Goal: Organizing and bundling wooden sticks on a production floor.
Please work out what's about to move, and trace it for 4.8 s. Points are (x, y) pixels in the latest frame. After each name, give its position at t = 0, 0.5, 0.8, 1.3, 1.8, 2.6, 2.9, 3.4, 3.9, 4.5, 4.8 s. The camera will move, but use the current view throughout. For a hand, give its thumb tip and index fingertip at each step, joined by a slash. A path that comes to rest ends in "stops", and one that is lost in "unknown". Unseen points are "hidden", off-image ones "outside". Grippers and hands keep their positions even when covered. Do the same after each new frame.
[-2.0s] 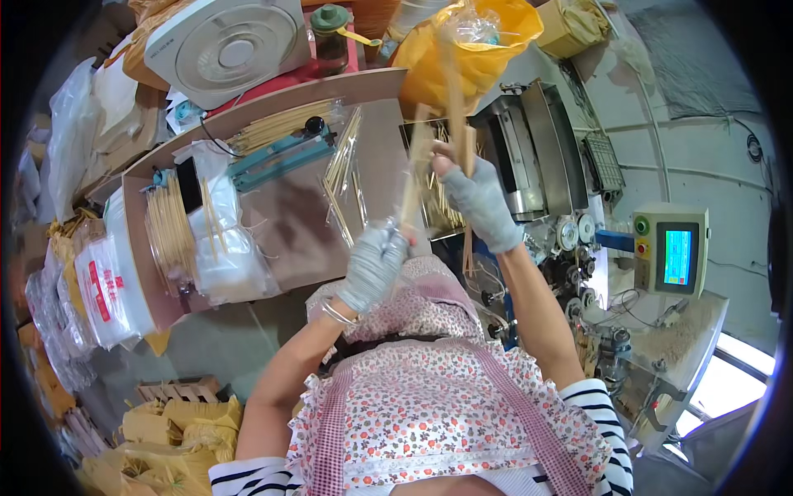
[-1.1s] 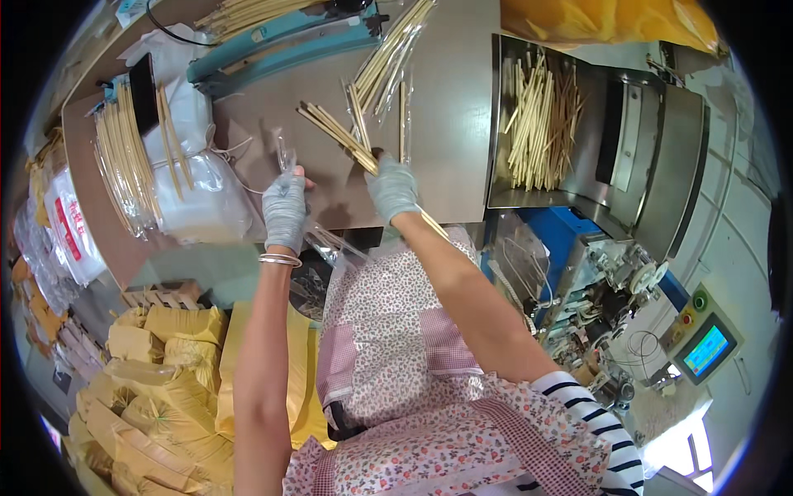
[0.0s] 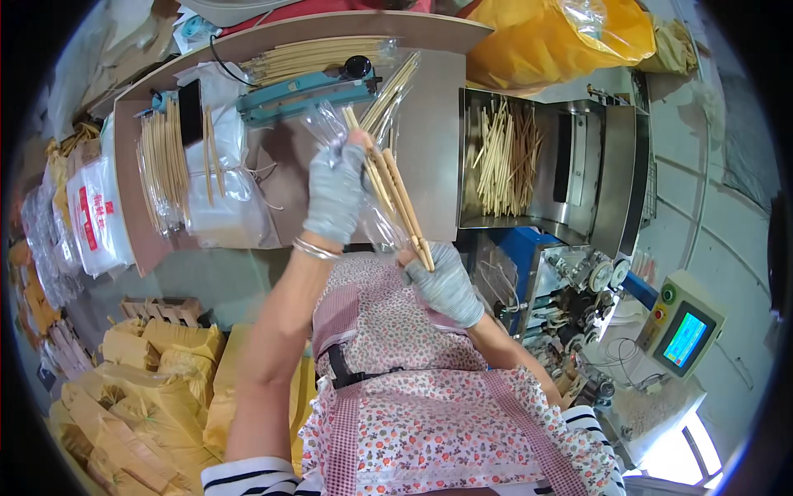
handful of bare wooden sticks: (410, 221) (503, 160) (476, 157) (492, 174) (604, 166) hidden hidden hidden hidden hidden hidden
bunch of clear plastic sleeves: (351, 167) (371, 261) (400, 290) (386, 270) (363, 287) (376, 173) (374, 191) (364, 180) (375, 216) (307, 229) (324, 175)
pair of pale wooden sticks: (382, 180) (363, 205) (388, 221) (390, 223) hidden hidden hidden hidden hidden hidden hidden
single sleeved wooden stick: (393, 173) (393, 173) (393, 173) (393, 173) (393, 173) (393, 173) (385, 162) (383, 169) (393, 159) (397, 122) (412, 136)
left hand: (363, 132)/(377, 140) (355, 217)/(352, 243) (385, 248)/(378, 274) (398, 252)/(410, 274) (374, 297)/(373, 303) (391, 170)/(383, 168) (387, 156)/(387, 160) (364, 130)/(374, 132) (391, 200)/(396, 206) (312, 212)/(308, 224) (336, 162)/(336, 167)
right hand: (401, 252)/(399, 254) (488, 159)/(462, 155) (441, 167)/(426, 166) (441, 179)/(458, 193) (634, 147)/(619, 146) (476, 167)/(479, 156) (419, 217)/(409, 217) (423, 240)/(427, 245) (450, 183)/(443, 184) (379, 132)/(393, 132) (402, 127)/(411, 129)

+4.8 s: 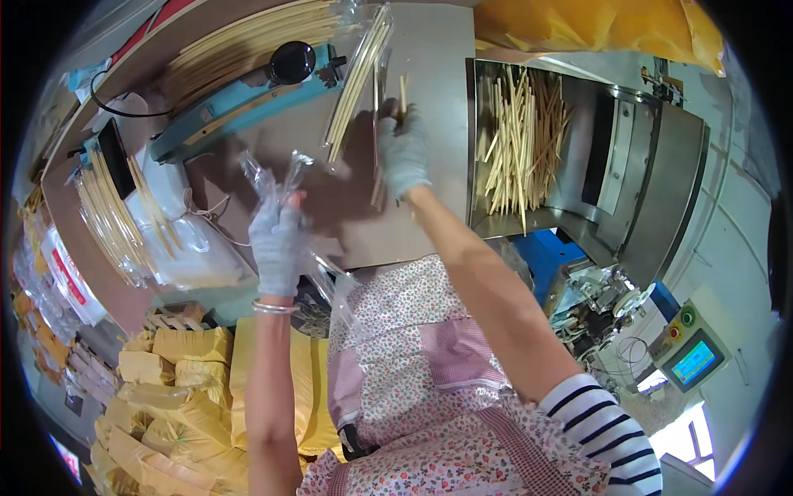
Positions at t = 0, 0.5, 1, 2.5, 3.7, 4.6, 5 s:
bunch of clear plastic sleeves: (287, 217) (367, 201) (370, 231) (337, 171) (363, 180) (393, 194) (377, 208)
bunch of sleeved wooden sticks: (357, 81) (357, 81) (357, 81) (423, 134) (376, 139) (408, 134) (475, 82)
single sleeved wooden stick: (403, 124) (425, 239) (416, 148) hidden hidden hidden hidden
left hand: (298, 196)/(301, 198) (374, 152)/(383, 154) (395, 239)/(395, 225) (356, 164)/(342, 157) (383, 151)/(393, 152) (412, 199)/(411, 209) (394, 228)/(393, 229)
right hand: (388, 116)/(401, 115) (413, 248)/(413, 255) (401, 153)/(390, 167) (423, 168)/(425, 157) (398, 204)/(396, 209) (441, 112)/(423, 114) (487, 30)/(483, 21)

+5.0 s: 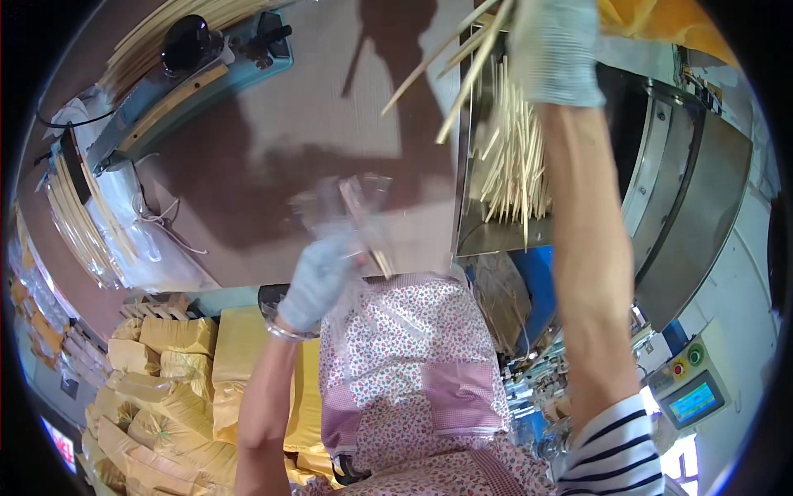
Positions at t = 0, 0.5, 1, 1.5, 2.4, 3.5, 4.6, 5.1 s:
bunch of clear plastic sleeves: (341, 223) (273, 184) (258, 205) (249, 193) (355, 263) outside hidden hidden
bunch of sleeved wooden sticks: (477, 56) (391, 103) (421, 166) (421, 243) (453, 199) hidden (686, 306) (589, 182)
sleeved pair of wooden sticks: (374, 248) (374, 248) (324, 214) (323, 211) (435, 166) hidden hidden hidden
left hand: (360, 251)/(362, 249) (302, 178)/(291, 164) (271, 178)/(259, 174) (262, 167)/(250, 135) (376, 264)/(379, 269) unknown
right hand: outside (344, 96)/(370, 80) (401, 156)/(404, 157) (400, 267)/(402, 257) (421, 170)/(412, 175) unknown

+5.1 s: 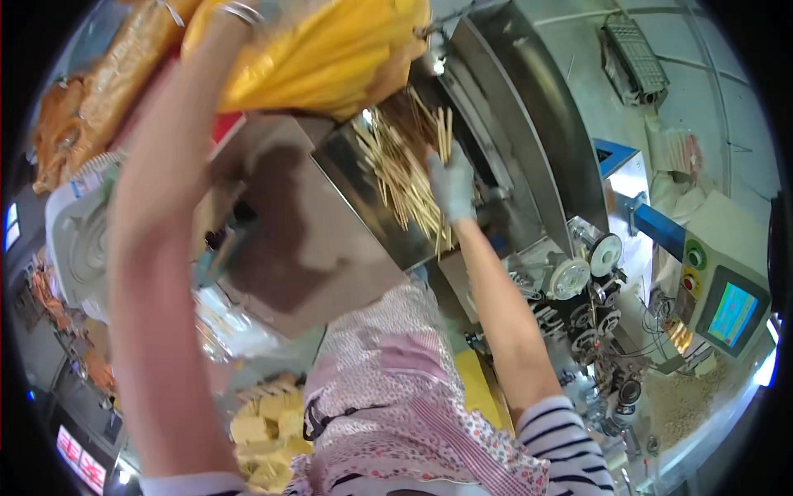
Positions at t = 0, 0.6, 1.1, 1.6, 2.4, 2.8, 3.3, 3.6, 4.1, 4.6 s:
large bundle of wooden sticks: (399, 171) (399, 171) (412, 157) (416, 164) (412, 179) (457, 148) (373, 245) (366, 250) (387, 246) (402, 216)
left hand: outside (298, 203)/(295, 193) (436, 162)/(386, 147) (431, 150)/(374, 163) (416, 178)/(397, 161) (404, 262)/(356, 187) (281, 264)/(302, 252) (281, 277)/(288, 253) (327, 291)/(287, 257) (312, 303)/(274, 263)
right hand: (433, 148)/(443, 147) (436, 152)/(470, 135) (425, 157)/(437, 132) (424, 167)/(444, 166) (401, 160)/(394, 164) (365, 246)/(378, 199) (303, 273)/(304, 243) (303, 260)/(303, 245) (328, 254)/(297, 263) (296, 263)/(282, 267)

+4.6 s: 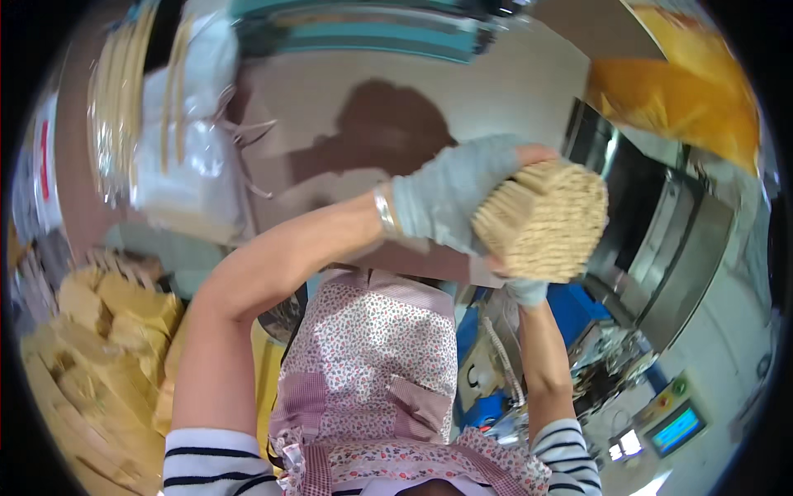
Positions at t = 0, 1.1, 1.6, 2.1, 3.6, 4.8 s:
large bundle of wooden sticks: (540, 221) (452, 168) stops
few loose wooden sticks: (175, 93) hidden hidden hidden (84, 195) hidden
round black stool: (285, 312) (285, 312) (294, 339) hidden hidden hidden
left hand: (506, 261)/(547, 155) (283, 272)/(271, 251) (320, 285)/(318, 273) (316, 277)/(311, 270) (204, 268)/(210, 255) (409, 300)/(399, 281)
right hand: (579, 197)/(520, 164) (449, 98)/(480, 86) (500, 201)/(513, 183) (554, 248)/(562, 224) (589, 351)/(597, 340) (762, 316)/(763, 301)

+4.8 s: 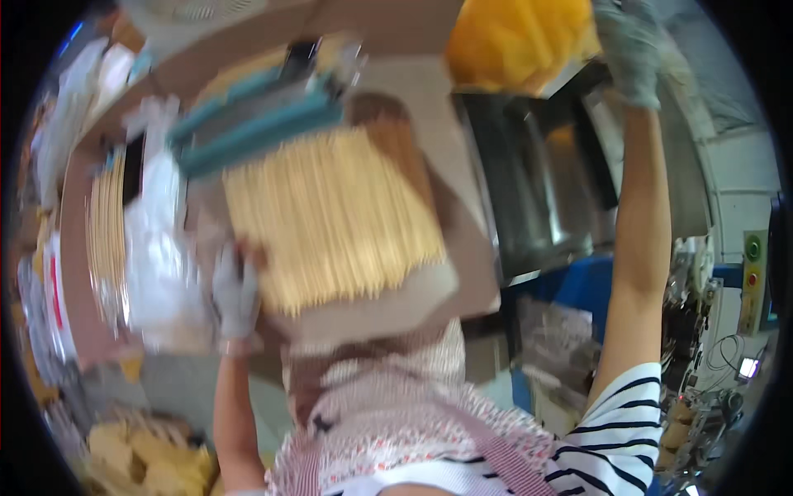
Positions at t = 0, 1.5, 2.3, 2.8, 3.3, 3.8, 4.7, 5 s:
large bundle of wooden sticks: (332, 217) (317, 207) (324, 211) stops
single wooden stick: hidden hidden hidden hidden hidden (248, 327) (267, 311) (221, 306)
single wooden stick: hidden hidden hidden hidden hidden hidden (308, 323) (216, 315)
left hand: (251, 257)/(243, 245) (359, 241)/(354, 197) (340, 235)/(333, 193) (305, 230)/(302, 223) (319, 344)/(329, 339) (256, 337)/(269, 329) (270, 319)/(291, 303) (229, 319)/(240, 312)

